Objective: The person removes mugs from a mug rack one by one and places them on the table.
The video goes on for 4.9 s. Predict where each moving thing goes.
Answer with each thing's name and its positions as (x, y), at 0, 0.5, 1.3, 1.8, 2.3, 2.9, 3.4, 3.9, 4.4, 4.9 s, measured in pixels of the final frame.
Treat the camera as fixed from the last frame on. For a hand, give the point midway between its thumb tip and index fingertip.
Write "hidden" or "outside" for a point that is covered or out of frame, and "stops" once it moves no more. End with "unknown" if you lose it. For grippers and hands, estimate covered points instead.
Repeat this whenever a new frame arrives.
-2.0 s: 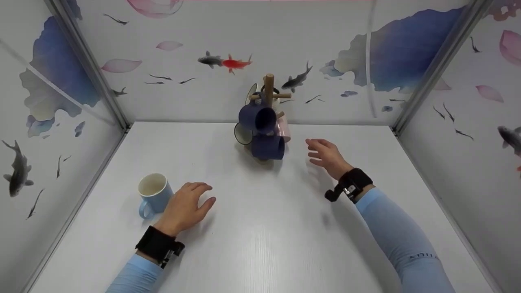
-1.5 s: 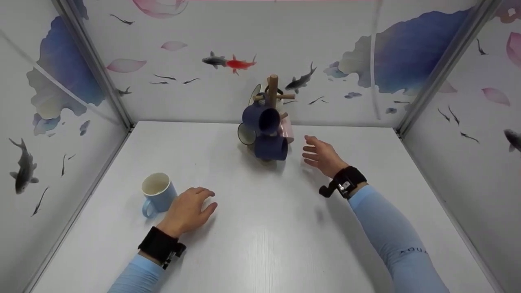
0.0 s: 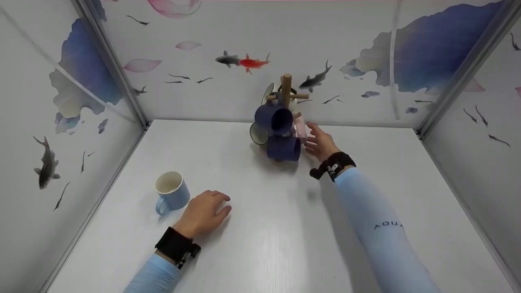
pink mug: (300, 129) (300, 129) (301, 132) (303, 131) (304, 132) (306, 131) (309, 127) (316, 124) (329, 123) (336, 126)
left hand: (235, 204) (236, 207) (238, 211) (237, 212) (237, 213) (237, 213) (237, 214) (239, 213) (242, 210) (246, 210)
right hand: (313, 129) (313, 124) (309, 124) (311, 126) (306, 121) (308, 119) (315, 116) (325, 114) (338, 114) (345, 119)

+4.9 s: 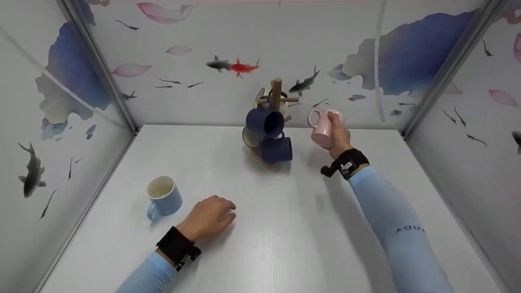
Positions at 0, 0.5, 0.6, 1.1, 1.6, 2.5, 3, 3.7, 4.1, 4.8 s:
pink mug: (326, 129) (325, 136) (324, 137) (323, 146) (324, 151) (318, 161) (309, 169) (296, 180) (294, 182) (289, 185)
left hand: (239, 212) (244, 210) (245, 209) (251, 206) (264, 203) (276, 197) (282, 184) (285, 182) (284, 185) (276, 191)
right hand: (334, 121) (331, 126) (330, 127) (328, 135) (329, 141) (323, 151) (312, 159) (298, 172) (296, 175) (289, 179)

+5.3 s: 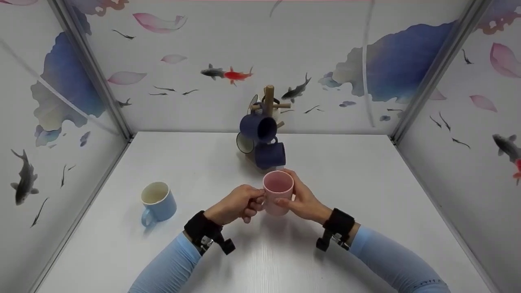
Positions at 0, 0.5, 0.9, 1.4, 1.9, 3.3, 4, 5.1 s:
pink mug: (278, 192) (276, 194) (264, 196) (248, 194) (230, 194) (195, 200) (189, 202) (189, 200)
left hand: (266, 199) (262, 197) (248, 195) (236, 195) (225, 197) (193, 208) (187, 211) (187, 211)
right hand: (278, 186) (277, 185) (284, 186) (293, 184) (297, 180) (301, 182) stops

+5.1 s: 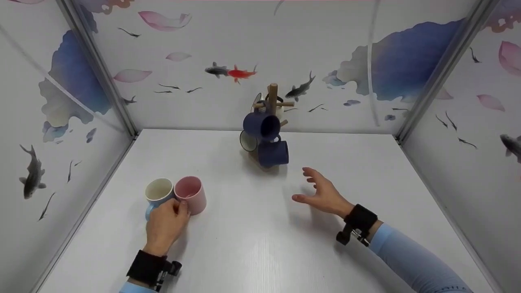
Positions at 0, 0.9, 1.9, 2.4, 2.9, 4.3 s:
pink mug: (190, 195) (180, 188) stops
white ribbed mug with black handle: (258, 102) (258, 102) (258, 102) (258, 102) (258, 102) (279, 110)
left hand: (190, 207) (212, 190) (241, 163) (250, 137) (256, 111) (265, 110)
right hand: (301, 182) (301, 179) (298, 162) (294, 137) (292, 112) (288, 107)

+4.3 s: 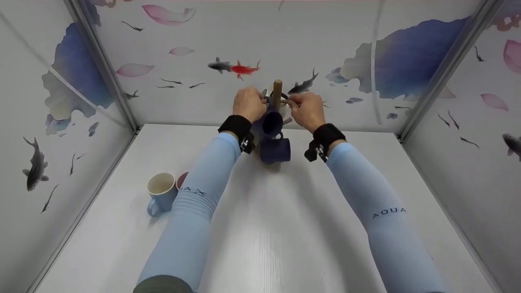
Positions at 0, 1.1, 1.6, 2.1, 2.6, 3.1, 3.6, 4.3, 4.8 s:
wooden mug rack with hanging mugs: (274, 125) (276, 128) (277, 129) (279, 131) (278, 136) (279, 136) (276, 137) (271, 133) (271, 129)
white ribbed mug with black handle: (282, 107) (287, 95) (288, 96) (294, 113) (296, 116) (296, 119) (296, 123) (289, 124) (286, 125)
left hand: (268, 106) (267, 102) (268, 102) (283, 105) (292, 113) (293, 114) (290, 117) (275, 115) (270, 112)
right hand: (291, 103) (291, 116) (287, 116) (306, 93) (297, 92) (295, 96) (296, 99) (295, 103) (295, 104)

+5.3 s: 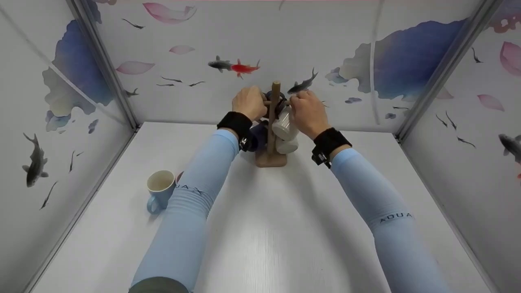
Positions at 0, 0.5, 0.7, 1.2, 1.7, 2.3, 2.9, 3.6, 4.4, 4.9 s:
left hand: (268, 106) (267, 105) (267, 104) (266, 107) (265, 111) (264, 108) (260, 152) (263, 181) (264, 193) (267, 197)
right hand: (295, 107) (294, 107) (293, 107) (292, 107) (303, 102) (317, 113) (307, 120) (300, 120) stops

